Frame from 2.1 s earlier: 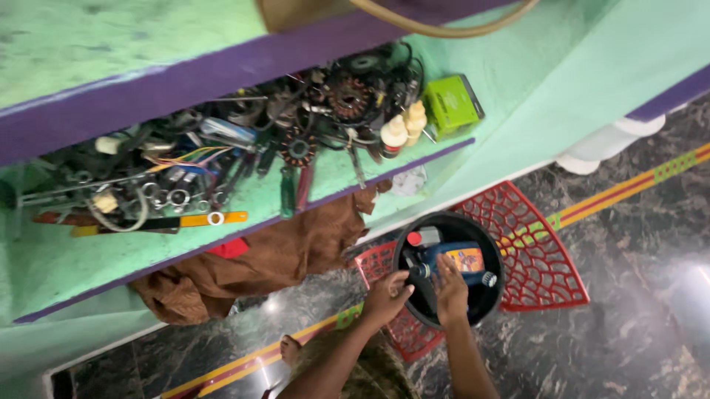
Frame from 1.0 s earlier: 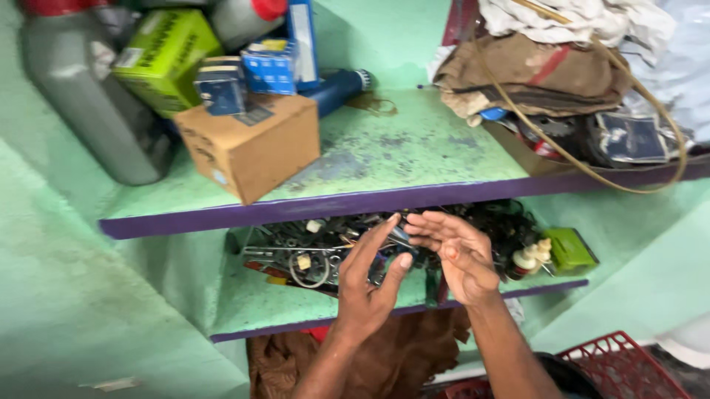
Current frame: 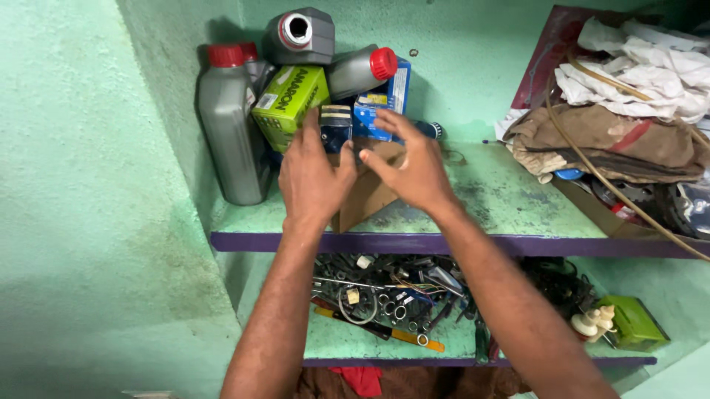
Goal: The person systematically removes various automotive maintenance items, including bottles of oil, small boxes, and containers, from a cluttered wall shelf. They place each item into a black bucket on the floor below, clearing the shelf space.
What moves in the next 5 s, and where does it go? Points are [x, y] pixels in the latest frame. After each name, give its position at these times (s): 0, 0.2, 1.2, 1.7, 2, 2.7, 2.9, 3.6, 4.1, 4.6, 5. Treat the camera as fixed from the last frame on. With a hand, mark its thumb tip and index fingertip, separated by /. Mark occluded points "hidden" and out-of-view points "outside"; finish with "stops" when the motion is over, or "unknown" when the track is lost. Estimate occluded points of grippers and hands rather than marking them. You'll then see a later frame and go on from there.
small dark blue Bosch box: [335, 126] [342, 128] [443, 330] [483, 386] outside outside outside outside [630, 396] [658, 308] [651, 309]
left hand: [346, 145]/[312, 110] [342, 145]/[321, 120] [438, 356]/[426, 318] outside/[482, 351] outside/[526, 378] outside outside outside outside [694, 369]/[646, 328] [660, 378]/[631, 342]
right hand: [366, 155]/[381, 109] [354, 158]/[364, 111] [467, 356]/[470, 317] outside/[501, 364] outside outside outside outside outside [647, 314]/[675, 313] [642, 356]/[659, 350]

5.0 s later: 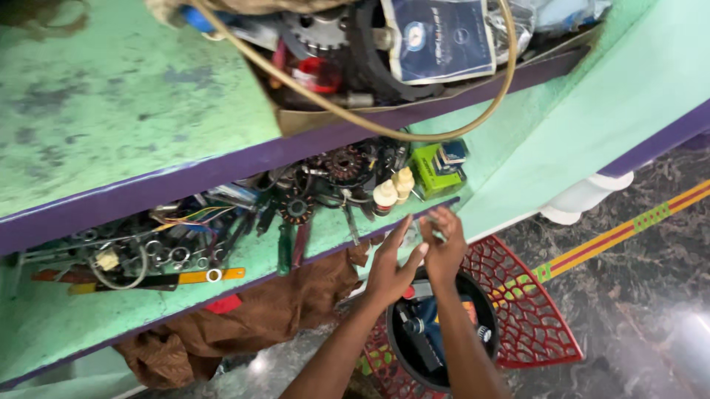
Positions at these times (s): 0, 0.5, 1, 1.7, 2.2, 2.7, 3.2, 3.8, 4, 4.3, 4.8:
small blue patterned box: outside outside outside outside outside outside outside [29, 244] [154, 279] [267, 302] [361, 275]
left hand: [423, 248]/[406, 215] [241, 288]/[233, 264] outside outside unknown
right hand: [422, 220]/[437, 209] [291, 248]/[301, 219] outside outside outside outside outside [104, 257]/[132, 193] [215, 287]/[236, 220] [311, 306]/[311, 258] [371, 294]/[393, 244]

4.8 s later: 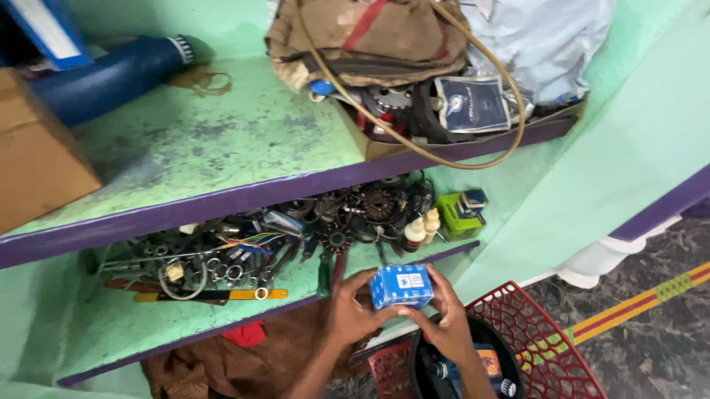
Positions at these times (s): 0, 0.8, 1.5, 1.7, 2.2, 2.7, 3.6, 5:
small blue patterned box: [402, 287] [465, 257] [475, 216] [474, 216] [468, 213] stops
brown cardboard box: [39, 155] [39, 155] [39, 155] [39, 155] [39, 155] [39, 155] outside [83, 372]
left hand: [399, 305]/[385, 273] [458, 285]/[436, 259] [490, 258]/[457, 224] [490, 261]/[457, 225] [453, 288]/[447, 254] [277, 296]/[267, 291] outside outside
right hand: [408, 310]/[426, 268] [478, 268]/[479, 265] [481, 235]/[489, 232] [483, 238]/[492, 234] [480, 263]/[468, 252] [317, 299]/[307, 262] outside/[40, 128] [175, 345]/[155, 328]

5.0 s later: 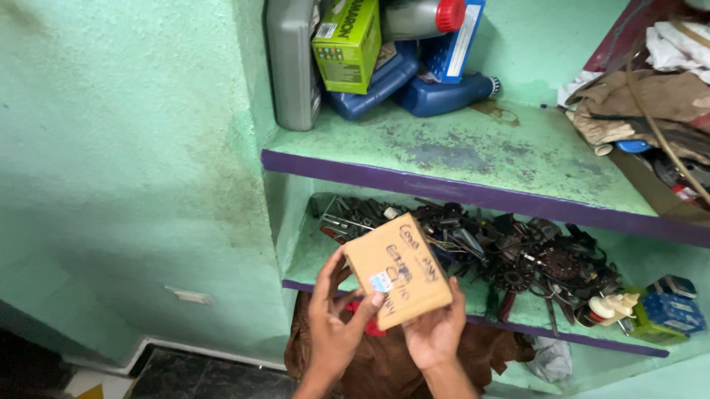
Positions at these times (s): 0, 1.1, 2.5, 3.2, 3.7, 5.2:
brown cardboard box: [397, 270] [321, 243] [318, 232] stops
flat blue patterned box: [457, 42] [457, 42] [457, 42] [457, 42] [457, 42] [540, 18]
left hand: [380, 297]/[337, 249] [323, 276]/[300, 262] [332, 275]/[323, 269] [458, 199]/[456, 176] [471, 75]/[478, 47] [483, 106]/[473, 60]
right hand: [457, 283]/[428, 267] [353, 243]/[346, 245] [346, 238]/[344, 239] [472, 212]/[465, 181] [492, 99]/[505, 71] [554, 46]/[573, 39]

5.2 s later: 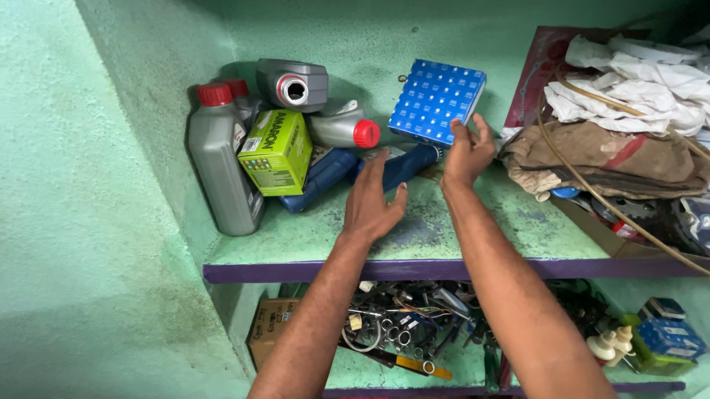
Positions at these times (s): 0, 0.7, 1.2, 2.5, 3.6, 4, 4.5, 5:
flat blue patterned box: [437, 102] [479, 180] [456, 301] [307, 331] [276, 322] stops
left hand: [401, 187]/[382, 149] [419, 205]/[407, 159] [439, 339]/[423, 291] [318, 356]/[309, 354] [303, 357]/[264, 354] [304, 367]/[264, 358] [321, 352]/[296, 327] [288, 222]/[238, 199]
right hand: [455, 122]/[471, 113] [538, 177]/[524, 165] [524, 289]/[507, 269] [344, 328]/[342, 310] [317, 321]/[316, 316] [323, 325]/[322, 320] [335, 337]/[331, 318] [315, 248]/[321, 207]

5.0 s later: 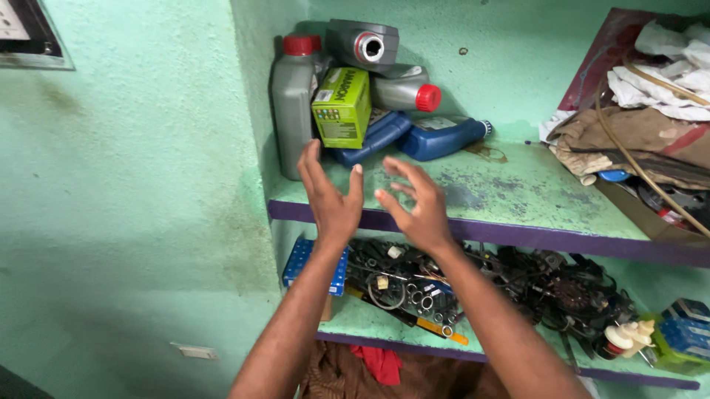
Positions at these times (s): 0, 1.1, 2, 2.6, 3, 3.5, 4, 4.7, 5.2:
green Amaron battery box: [342, 106] [369, 134] [370, 195] [372, 288] [385, 333] [367, 299] [365, 277] [372, 286] [372, 286]
left hand: [356, 170]/[318, 143] [342, 170]/[347, 155] [351, 220]/[316, 174] [368, 313]/[329, 265] [389, 365]/[357, 337] [368, 341]/[333, 320] [382, 341]/[350, 313] [371, 307]/[367, 290] [409, 191]/[398, 165]
right hand: [378, 196]/[387, 160] [360, 179]/[402, 124] [407, 205]/[404, 160] [402, 281]/[391, 246] [388, 338]/[399, 309] [360, 330]/[363, 301] [356, 309]/[357, 280] [392, 299]/[399, 277] [423, 218]/[424, 195]

